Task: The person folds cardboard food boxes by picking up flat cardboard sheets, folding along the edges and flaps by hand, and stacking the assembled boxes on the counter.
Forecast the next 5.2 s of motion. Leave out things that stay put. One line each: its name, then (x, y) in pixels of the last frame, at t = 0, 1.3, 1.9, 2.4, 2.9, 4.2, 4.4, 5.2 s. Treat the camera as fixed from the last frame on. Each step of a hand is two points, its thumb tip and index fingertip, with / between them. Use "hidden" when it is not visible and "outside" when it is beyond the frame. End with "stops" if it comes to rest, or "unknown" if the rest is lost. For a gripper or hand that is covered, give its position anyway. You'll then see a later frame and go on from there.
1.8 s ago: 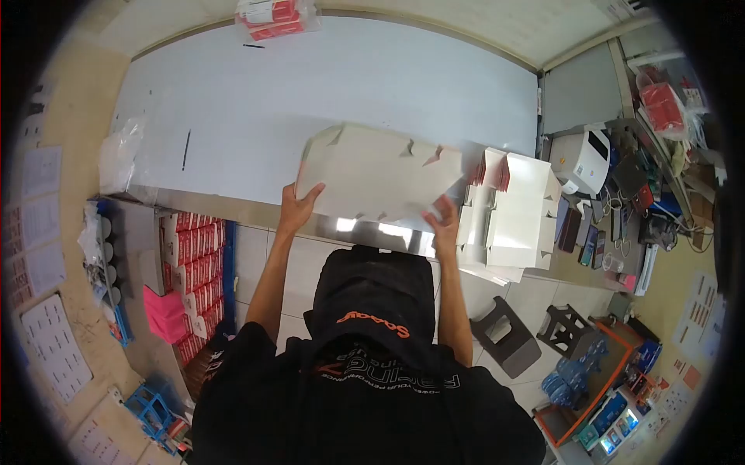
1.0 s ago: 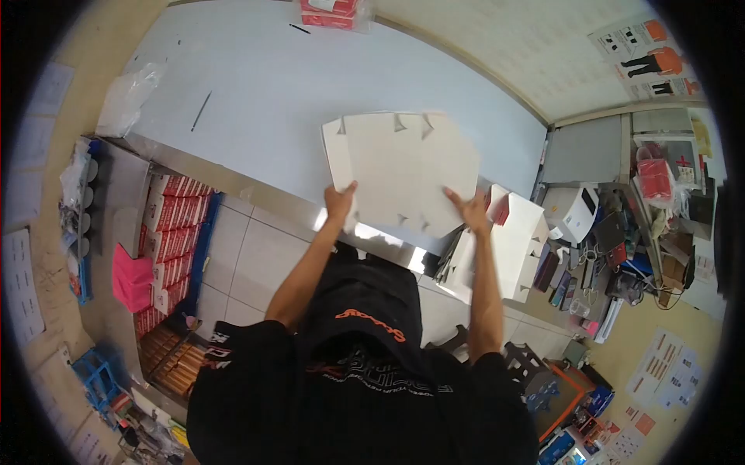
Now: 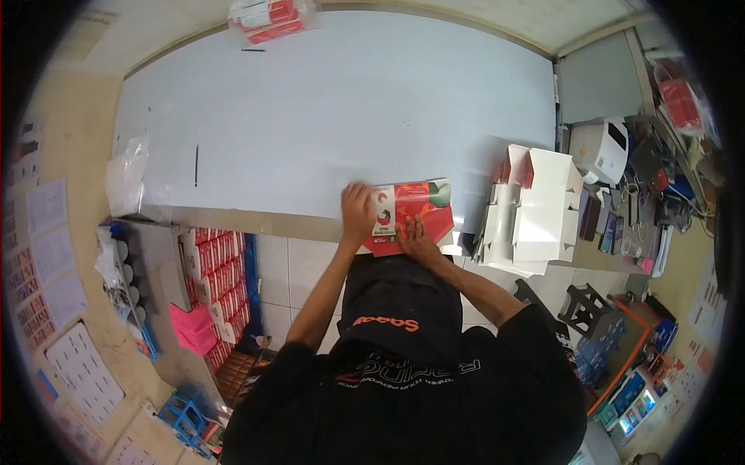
left hand: (372, 198)/(375, 194) (390, 191)/(385, 178) (387, 170)/(384, 165) (395, 167)/(395, 167) (390, 169)/(396, 154) (391, 178)/(397, 173) (393, 177)/(396, 173) (391, 182)/(388, 178)
right hand: (406, 239)/(399, 223) (410, 202)/(403, 184) (413, 214)/(406, 198) (426, 180)/(413, 172) (428, 173)/(424, 155) (430, 178)/(421, 165) (424, 184)/(418, 173) (425, 173)/(421, 158)

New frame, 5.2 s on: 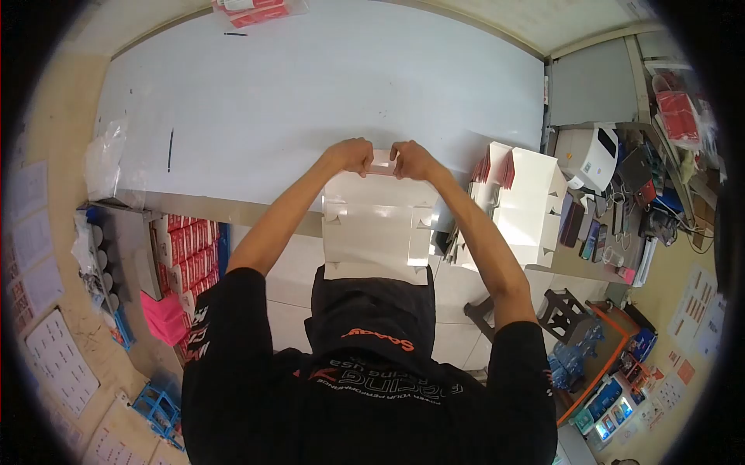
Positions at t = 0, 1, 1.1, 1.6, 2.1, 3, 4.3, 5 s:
left hand: (362, 174)/(359, 169) (362, 183)/(364, 168) (361, 182)/(363, 166) (353, 159)/(359, 146) (347, 173)/(354, 165) (349, 176)/(354, 163) (351, 179)/(356, 173) (347, 190)/(347, 186)
right hand: (398, 166)/(395, 151) (395, 184)/(402, 180) (396, 183)/(401, 180) (391, 194)/(396, 187) (392, 172)/(387, 166) (391, 174)/(384, 163) (388, 182)/(382, 174) (387, 190)/(385, 189)

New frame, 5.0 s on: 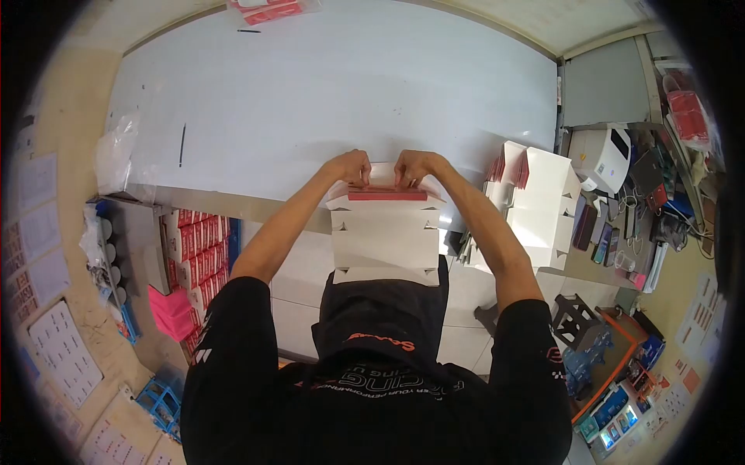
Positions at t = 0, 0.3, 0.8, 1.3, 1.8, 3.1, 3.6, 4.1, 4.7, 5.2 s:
left hand: (361, 187)/(361, 183) (365, 178)/(365, 170) (362, 174)/(362, 169) (356, 179)/(360, 176) (367, 179)/(365, 169) (366, 173)/(365, 164) (360, 178)/(363, 167) (361, 186)/(358, 170) (397, 198)/(383, 173) (345, 179)/(333, 176)
right hand: (401, 188)/(399, 186) (398, 176)/(399, 173) (409, 171)/(405, 166) (400, 177)/(398, 172) (396, 180)/(398, 175) (398, 160)/(400, 157) (397, 176)/(393, 171) (389, 169)/(392, 167) (421, 202)/(439, 189) (395, 175)/(407, 155)

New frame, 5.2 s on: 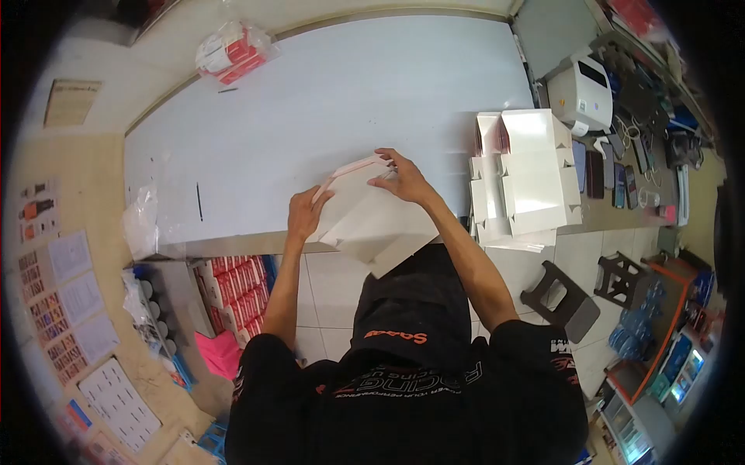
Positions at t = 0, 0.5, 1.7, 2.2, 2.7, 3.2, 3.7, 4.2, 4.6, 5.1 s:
bunch of white and red cardboard box blanks: (375, 216) (378, 188) (386, 216) (386, 222) (385, 225) (392, 221) (400, 214) (391, 216) (379, 218) (381, 219)
left hand: (332, 192)/(324, 193) (334, 208)/(331, 203) (346, 206)/(343, 197) (349, 204)/(342, 194) (347, 208)/(334, 199) (345, 208)/(334, 200) (332, 220)/(324, 203) (318, 221)/(318, 211) (320, 216)/(323, 207) (326, 209)/(327, 209)
right hand: (373, 177)/(380, 156) (343, 186)/(334, 171) (367, 194)/(356, 187) (379, 205)/(359, 179) (401, 204)/(387, 186) (411, 196)/(406, 179) (427, 165)/(414, 142) (422, 169)/(415, 163) (422, 196)/(418, 183) (416, 218)/(421, 189)

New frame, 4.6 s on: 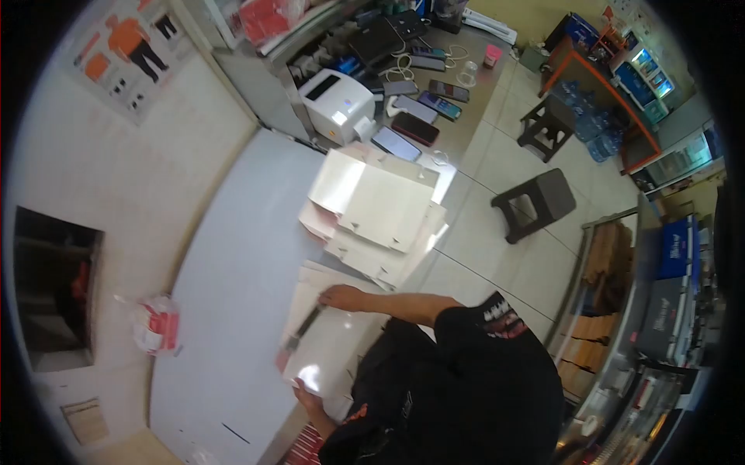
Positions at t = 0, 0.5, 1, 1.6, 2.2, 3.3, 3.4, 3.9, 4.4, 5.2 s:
bunch of white and red cardboard box blanks: (326, 343) (330, 342) (321, 316) (333, 311) (328, 333) (322, 334) (316, 337) (318, 333) (318, 333) (312, 336)
left hand: (294, 378)/(293, 370) (292, 371)/(297, 369) (284, 360)/(296, 358) (331, 350)/(313, 343) (328, 364)/(315, 370) (326, 366)/(308, 375) (323, 368)/(303, 374) (300, 374)/(298, 372) (304, 376)/(309, 369) (272, 390)/(275, 379)
right hand: (329, 304)/(318, 300) (345, 318)/(325, 300) (331, 379)/(328, 377) (343, 358)/(331, 333) (363, 347)/(351, 349) (349, 325)/(328, 323) (359, 325)/(333, 318) (368, 304)/(343, 306) (365, 307)/(343, 305) (336, 295)/(337, 271)

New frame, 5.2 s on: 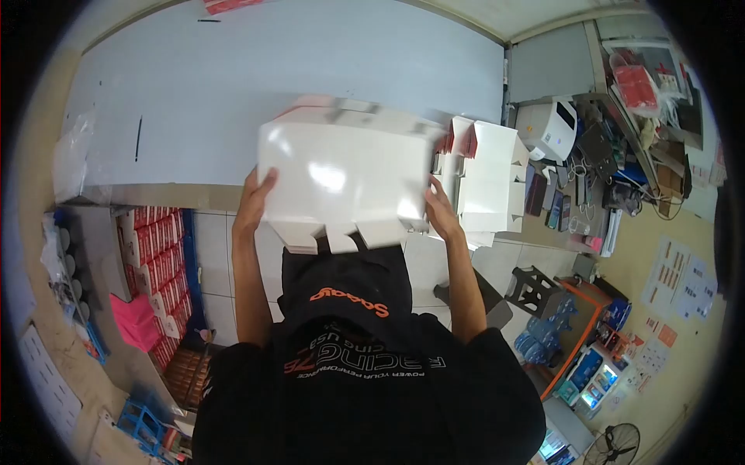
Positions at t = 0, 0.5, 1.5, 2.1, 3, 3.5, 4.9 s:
bunch of white and red cardboard box blanks: (347, 174) (496, 177) stops
bunch of white and red cardboard box blanks: (408, 173) (408, 173) (339, 192) (335, 196) (339, 192) (338, 194) (349, 195)
left hand: (275, 167)/(280, 161) (320, 136)/(319, 134) (312, 175)/(293, 155) (300, 181)/(298, 173) (309, 171)/(306, 171) (309, 176)/(306, 175) (287, 170)/(286, 170)
right hand: (419, 191)/(427, 176) (489, 236)/(493, 243) (345, 153)/(342, 123) (318, 170)/(299, 145) (331, 184)/(325, 155) (341, 189)/(343, 178) (392, 157)/(387, 150)

